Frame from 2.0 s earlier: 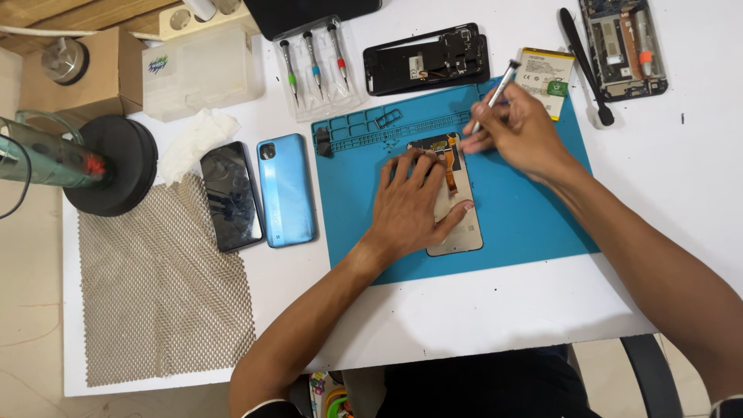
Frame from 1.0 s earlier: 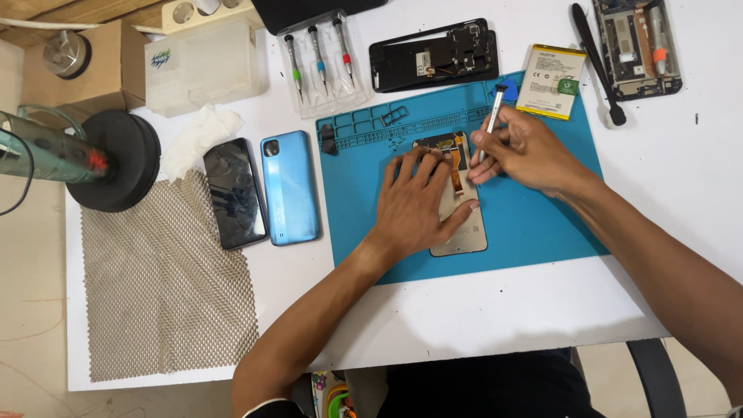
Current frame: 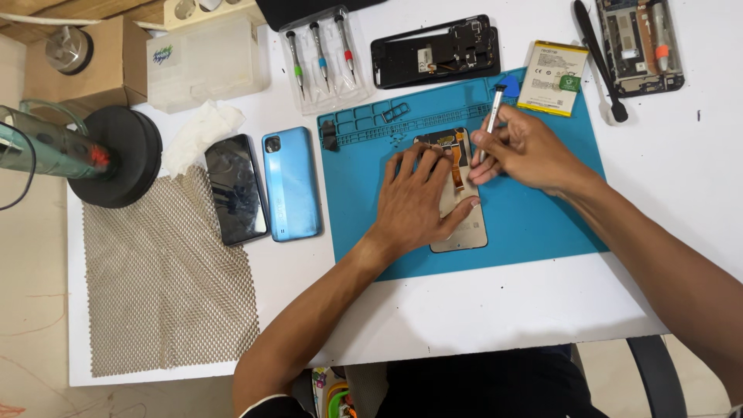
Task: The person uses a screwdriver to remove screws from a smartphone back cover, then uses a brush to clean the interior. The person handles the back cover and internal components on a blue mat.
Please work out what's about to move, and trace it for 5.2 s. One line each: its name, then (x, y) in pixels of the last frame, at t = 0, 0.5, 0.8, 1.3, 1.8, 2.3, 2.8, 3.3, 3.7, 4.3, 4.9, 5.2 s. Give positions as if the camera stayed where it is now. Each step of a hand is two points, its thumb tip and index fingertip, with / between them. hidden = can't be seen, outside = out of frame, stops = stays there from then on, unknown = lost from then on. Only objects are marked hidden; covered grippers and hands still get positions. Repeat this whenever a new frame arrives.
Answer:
phone display panel with orange flex cable: (453, 190) (458, 192) (456, 197) (453, 194) (455, 190) (453, 188) (459, 184) (464, 194) stops
silver screwdriver with yellow band: (490, 127) (517, 134) (526, 144) (499, 128) stops
left hand: (475, 203)/(449, 161) (475, 204)/(438, 133) (473, 205)/(439, 123) (473, 206)/(433, 120) (477, 209)/(427, 128) (474, 207)/(426, 126) (475, 207)/(425, 124) (480, 220)/(435, 134) (484, 221)/(442, 135) (479, 223)/(439, 137) (475, 224)/(436, 137) (476, 227)/(443, 135)
right hand: (479, 136)/(481, 140) (502, 147)/(522, 131) (509, 157)/(529, 130) (469, 176)/(468, 174) (483, 158)/(474, 158) (473, 176)/(471, 177) (482, 153)/(482, 154) (467, 148)/(466, 141) (471, 139)/(476, 141) (508, 124)/(509, 150) (466, 163)/(459, 165) (470, 155)/(456, 142)

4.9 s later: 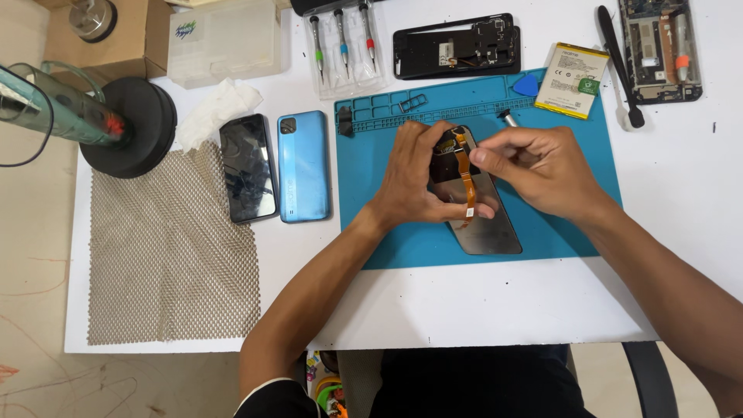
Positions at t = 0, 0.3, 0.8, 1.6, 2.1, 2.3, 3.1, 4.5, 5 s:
phone display panel with orange flex cable: (472, 190) (474, 192) (473, 187) (467, 174) (465, 173) (468, 175) (464, 173) (447, 144) (445, 150)
black cleaning brush: (620, 67) (620, 67) (620, 67) (620, 67) (620, 67) (620, 67) (620, 67) (619, 58) (592, 57)
left hand: (485, 219)/(454, 129) (485, 222)/(461, 127) (482, 215)/(451, 115) (472, 184)/(443, 96) (469, 182)/(448, 89) (472, 184)/(449, 90) (471, 185)/(452, 91) (448, 129)/(438, 91) (454, 135)/(443, 103)
right hand: (481, 157)/(474, 159) (486, 150)/(472, 137) (487, 146)/(474, 131) (511, 124)/(493, 113) (513, 124)/(497, 112) (513, 114)/(499, 112) (518, 107)/(506, 119) (617, 81)/(633, 62) (626, 68)/(619, 52)

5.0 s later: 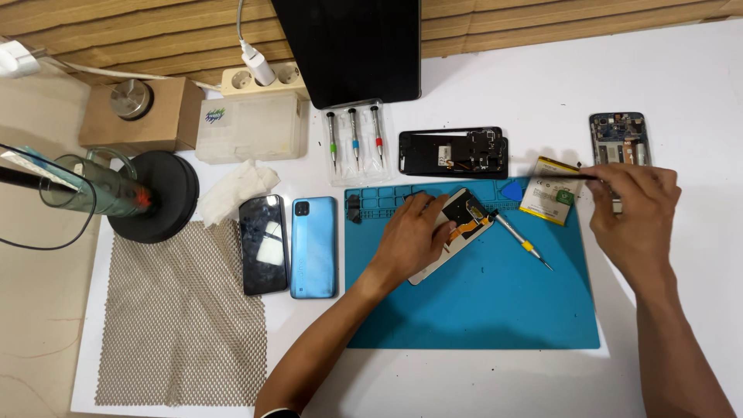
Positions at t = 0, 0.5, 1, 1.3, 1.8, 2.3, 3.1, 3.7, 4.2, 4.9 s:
black cleaning brush: (569, 176) (509, 242) (517, 233) (512, 243) (523, 230) (524, 235) (522, 255) (531, 243) (520, 266) (522, 263)
left hand: (451, 226)/(443, 196) (445, 219)/(440, 192) (440, 218)/(433, 195) (440, 222)/(435, 199) (447, 221)/(446, 208) (445, 247)/(457, 235) (444, 246)/(450, 224) (445, 243)/(450, 221) stops
right hand: (596, 190)/(590, 178) (525, 236)/(505, 228) (522, 245)/(507, 218) (523, 251)/(493, 232) (520, 239)/(508, 222) (513, 242)/(507, 229) (506, 250)/(501, 236) (513, 240)/(509, 231) (493, 275)/(490, 270) (496, 266)/(490, 257)

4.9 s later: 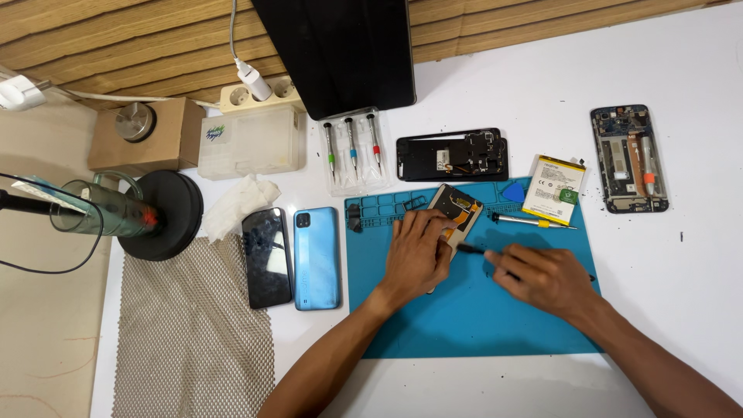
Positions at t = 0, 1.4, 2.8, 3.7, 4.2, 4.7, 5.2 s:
black cleaning brush: (524, 262) (503, 289) (531, 255) (535, 252) (538, 239) (524, 257) (552, 240)
right hand: (499, 266)/(493, 258) (481, 302)/(472, 295) (505, 253)/(506, 247) (509, 247)/(512, 245) (516, 236)/(512, 230) (503, 257)/(494, 245) (524, 237)/(532, 225)

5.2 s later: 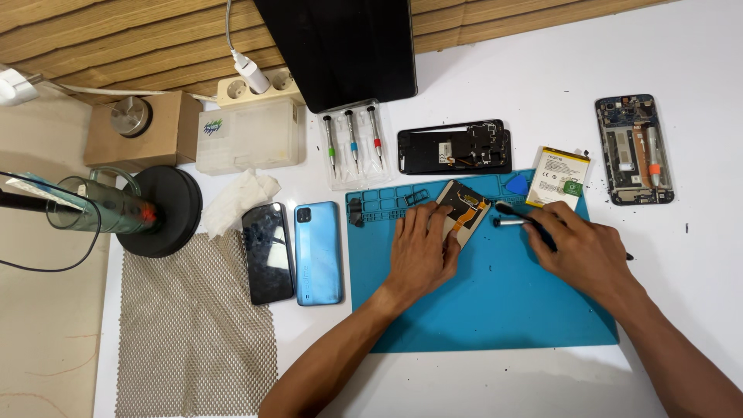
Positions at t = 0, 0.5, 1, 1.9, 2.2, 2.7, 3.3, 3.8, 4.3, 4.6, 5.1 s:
phone display panel with orange flex cable: (447, 232) (448, 233) (446, 233) (449, 227) (450, 226) (451, 227) (458, 232) (458, 236) (452, 254) stops
silver screwdriver with yellow band: (526, 222) (541, 194) (535, 177) (526, 151) (526, 151) (526, 151) (526, 151) (526, 151) (526, 151) (526, 151) (520, 150)
black cleaning brush: (557, 233) (572, 204) (540, 151) (517, 237) (533, 221) (542, 220) (526, 234) (546, 214) (537, 219) stops
left hand: (451, 237)/(445, 208) (452, 237)/(444, 209) (451, 235)/(441, 206) (466, 249)/(428, 203) (466, 249)/(430, 202) (467, 250)/(431, 206) (458, 247)/(448, 223) (447, 246)/(446, 224) (440, 244)/(447, 235) (460, 263)/(449, 228) (455, 260)/(452, 230)
right hand: (528, 230)/(536, 219) (543, 199)/(547, 195) (516, 153)/(527, 158) (499, 229)/(500, 225) (518, 211)/(517, 204) (522, 212)/(525, 207) (505, 220)/(499, 212) (531, 211)/(532, 201) (522, 217)/(525, 207) (527, 186)/(540, 166) (526, 167)/(533, 163)

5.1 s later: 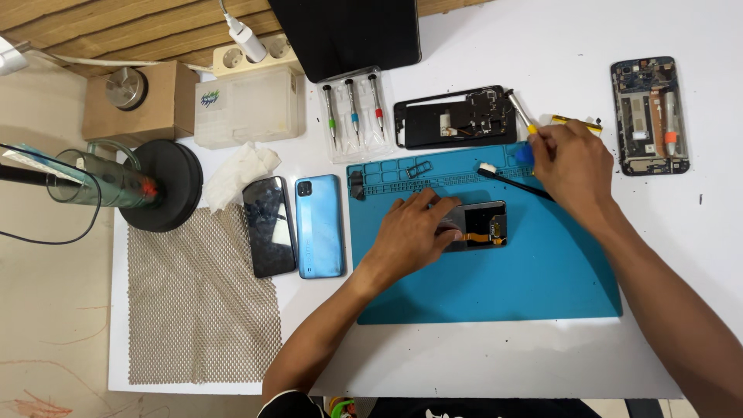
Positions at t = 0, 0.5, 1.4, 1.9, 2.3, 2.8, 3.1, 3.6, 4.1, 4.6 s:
phone display panel with orange flex cable: (453, 228) (466, 221) (445, 206) stops
silver screwdriver with yellow band: (527, 122) (566, 127) (513, 208) (513, 208) (516, 209) (520, 210) (529, 213) (532, 214) (534, 216) (536, 220)
left hand: (458, 236)/(454, 206) (467, 216)/(470, 209) (466, 221)/(441, 174) (465, 220)/(443, 175) (465, 215)/(443, 176) stops
right hand: (534, 141)/(541, 137) (554, 152)/(546, 148) (486, 206)/(496, 205) (486, 206)/(497, 205) (490, 208)/(498, 210) (493, 211)/(504, 211) (499, 218)/(508, 217) (504, 220)/(516, 221) (506, 224)/(520, 224) (510, 228)/(522, 227)

